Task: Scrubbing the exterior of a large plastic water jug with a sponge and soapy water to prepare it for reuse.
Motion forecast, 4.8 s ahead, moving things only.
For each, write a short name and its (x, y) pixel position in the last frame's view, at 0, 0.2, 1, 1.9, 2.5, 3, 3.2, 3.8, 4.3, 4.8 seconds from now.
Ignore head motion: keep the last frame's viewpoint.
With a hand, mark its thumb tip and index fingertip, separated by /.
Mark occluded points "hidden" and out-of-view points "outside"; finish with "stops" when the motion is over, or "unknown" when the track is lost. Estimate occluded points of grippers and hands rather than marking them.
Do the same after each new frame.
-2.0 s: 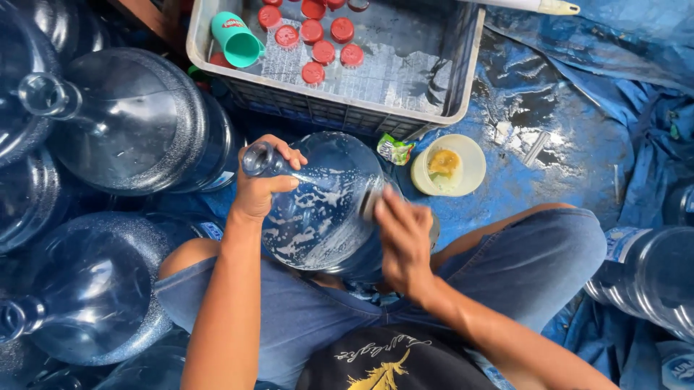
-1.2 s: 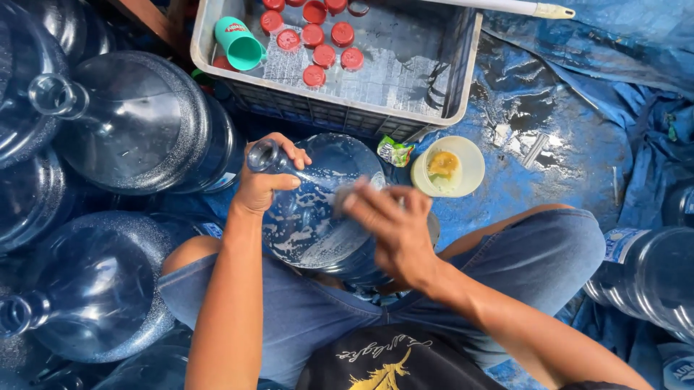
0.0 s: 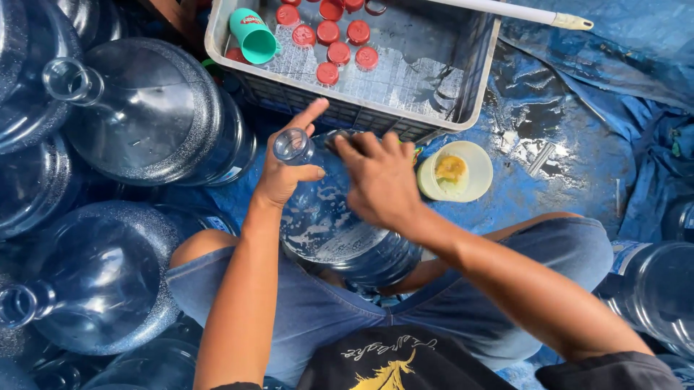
large clear blue plastic water jug: (340, 210) (343, 212) (347, 207) (354, 203) (354, 201) (354, 202) (353, 205) (346, 205) (348, 207) (355, 207)
dark scrubbing sponge: (339, 142) (347, 140) (376, 208) (386, 162) (403, 197) (382, 232) (395, 165) (352, 178) (360, 157) (390, 147)
left hand: (330, 173)/(325, 110) (334, 173)/(314, 96) (326, 146)/(290, 132) (330, 162)/(315, 143) (328, 159)/(313, 141) (326, 161)/(313, 142) stops
right hand: (363, 179)/(334, 138) (366, 179)/(347, 134) (408, 235)/(374, 207) (412, 194)/(386, 158) (405, 225)/(405, 200) (399, 251)/(381, 234) (417, 189)/(396, 163) (392, 199)/(347, 173) (384, 180)/(355, 151) (412, 172)/(391, 142)

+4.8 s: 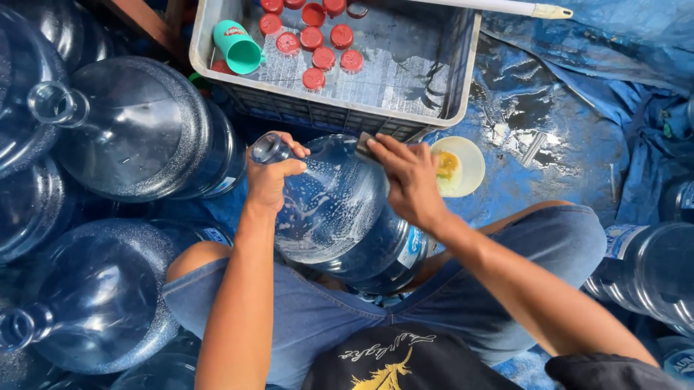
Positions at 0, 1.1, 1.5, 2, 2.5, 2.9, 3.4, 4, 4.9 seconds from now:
large clear blue plastic water jug: (338, 208) (341, 203) (338, 204) (330, 207) (324, 209) (330, 209) (342, 202) stops
dark scrubbing sponge: (368, 146) (396, 171) (378, 155) (333, 158) (324, 143) (339, 136) (364, 152) (354, 217) (385, 167)
left hand: (308, 169)/(292, 148) (308, 166)/(288, 146) (309, 164)/(290, 147) (294, 139)/(286, 142) (299, 134)/(285, 114) (297, 135)/(276, 109) (308, 142)/(276, 128) (307, 159)/(289, 145) (308, 158)/(291, 146)
right hand: (391, 169)/(368, 141) (394, 194)/(401, 165) (394, 183)/(381, 151) (369, 182)/(321, 152) (338, 190)/(321, 143) (347, 169)/(334, 130) (395, 180)/(364, 148) (389, 233)/(355, 220) (402, 195)/(389, 168)

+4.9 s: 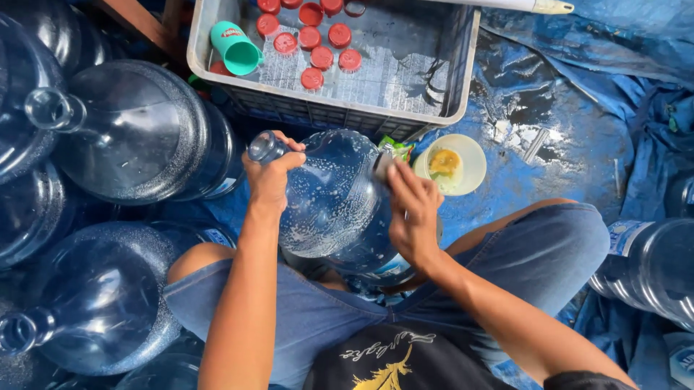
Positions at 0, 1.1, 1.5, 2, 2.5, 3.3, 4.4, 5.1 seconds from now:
large clear blue plastic water jug: (336, 203) (328, 199) (329, 204) (338, 197) (340, 185) (340, 182) (333, 181) (331, 179)
dark scrubbing sponge: (383, 167) (328, 167) (322, 136) (403, 122) (435, 167) (389, 196) (360, 203) (363, 201)
left hand: (304, 158)/(286, 146) (313, 168)/(296, 145) (314, 160)/(290, 101) (311, 159)/(282, 103) (278, 140)/(257, 135) (274, 138)/(247, 146) (258, 147)/(234, 163) (255, 148)/(228, 168)
right hand: (400, 194)/(386, 168) (363, 200)/(324, 167) (338, 165)/(320, 131) (416, 134)/(400, 120) (436, 175)/(432, 173) (378, 216)/(390, 186) (349, 227)/(358, 195) (349, 223)/(356, 192)

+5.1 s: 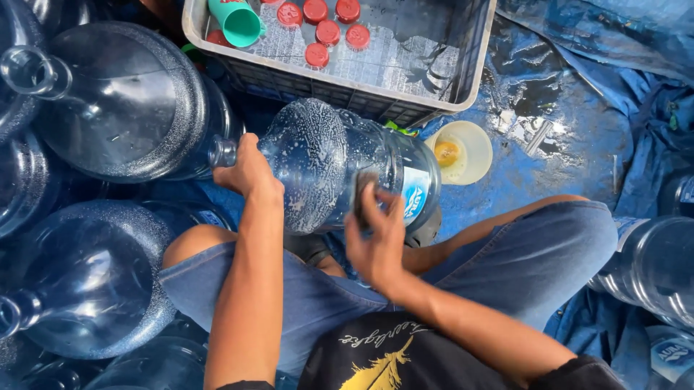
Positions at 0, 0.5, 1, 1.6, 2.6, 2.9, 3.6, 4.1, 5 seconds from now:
large clear blue plastic water jug: (331, 169) (331, 169) (333, 174) (336, 176) (330, 179) (330, 180) (331, 179) (332, 178) (341, 194)
dark scrubbing sponge: (365, 193) (359, 149) (375, 139) (387, 163) (382, 189) (380, 185) (390, 204) (391, 168) (380, 150)
left hand: (252, 133)/(223, 153) (254, 133)/(226, 149) (259, 136)/(228, 155) (265, 123)/(229, 162) (266, 147)/(246, 151) (266, 148)/(246, 153) (262, 146)/(243, 156) (267, 145)/(246, 155) (285, 165)/(260, 166)
right hand: (350, 215)/(359, 184) (354, 176)/(360, 139) (375, 160)/(380, 131) (377, 189)/(388, 157) (371, 214)/(383, 181) (367, 211)/(381, 177) (374, 225)/(393, 194) (380, 192)/(394, 158) (387, 169)/(381, 141)

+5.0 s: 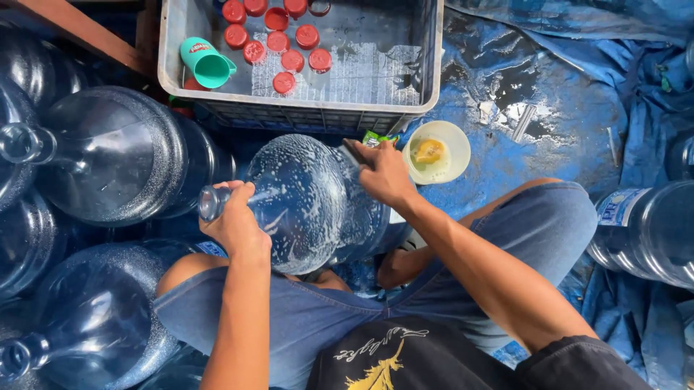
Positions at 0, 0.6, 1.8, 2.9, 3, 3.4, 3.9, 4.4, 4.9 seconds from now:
large clear blue plastic water jug: (314, 203) (320, 188) (312, 185) (336, 173) (336, 173) (321, 183) (309, 181) (304, 190) (295, 187)
dark scrubbing sponge: (354, 154) (386, 187) (361, 173) (461, 128) (456, 126) (438, 166) (421, 163) (382, 145) (346, 182)
left hand: (256, 181)/(231, 186) (270, 164)/(233, 165) (251, 170)/(226, 178) (306, 164)/(276, 143) (311, 168)/(284, 147) (292, 174)/(266, 166) (256, 174)/(234, 175) (252, 151)/(224, 138) (243, 150)/(220, 143)
right hand: (362, 171)/(354, 145) (381, 209)/(390, 179) (360, 202)/(361, 170) (473, 122)/(464, 122) (470, 124)/(461, 124) (443, 165)/(437, 159) (426, 157)/(422, 161) (400, 144)/(389, 126) (351, 208)/(347, 176)

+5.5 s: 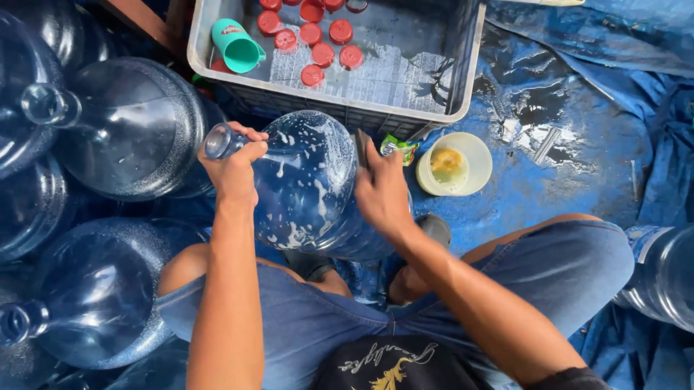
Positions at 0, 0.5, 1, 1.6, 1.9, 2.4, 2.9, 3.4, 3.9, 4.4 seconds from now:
large clear blue plastic water jug: (316, 185) (311, 187) (310, 191) (314, 195) (318, 195) (314, 192) (314, 194) (350, 200) (321, 192) (315, 172)
dark scrubbing sponge: (362, 149) (356, 163) (359, 188) (367, 172) (368, 204) (374, 174) (375, 167) (455, 178) (439, 176) (394, 161)
left hand: (268, 146)/(247, 136) (258, 152)/(235, 141) (259, 156)/(237, 144) (265, 165)/(242, 148) (270, 162)/(249, 146) (272, 158)/(252, 144) (273, 165)/(252, 149) (309, 204)/(287, 183) (242, 153)/(224, 168) (234, 143)/(208, 156)
right hand: (359, 172)/(368, 140) (351, 191)/(360, 154) (363, 218)/(363, 177) (374, 201)/(371, 164) (369, 236)/(369, 196) (378, 204)/(378, 166) (379, 195)/(379, 161) (459, 184)/(468, 176) (445, 175)/(453, 169) (406, 181)/(399, 153)

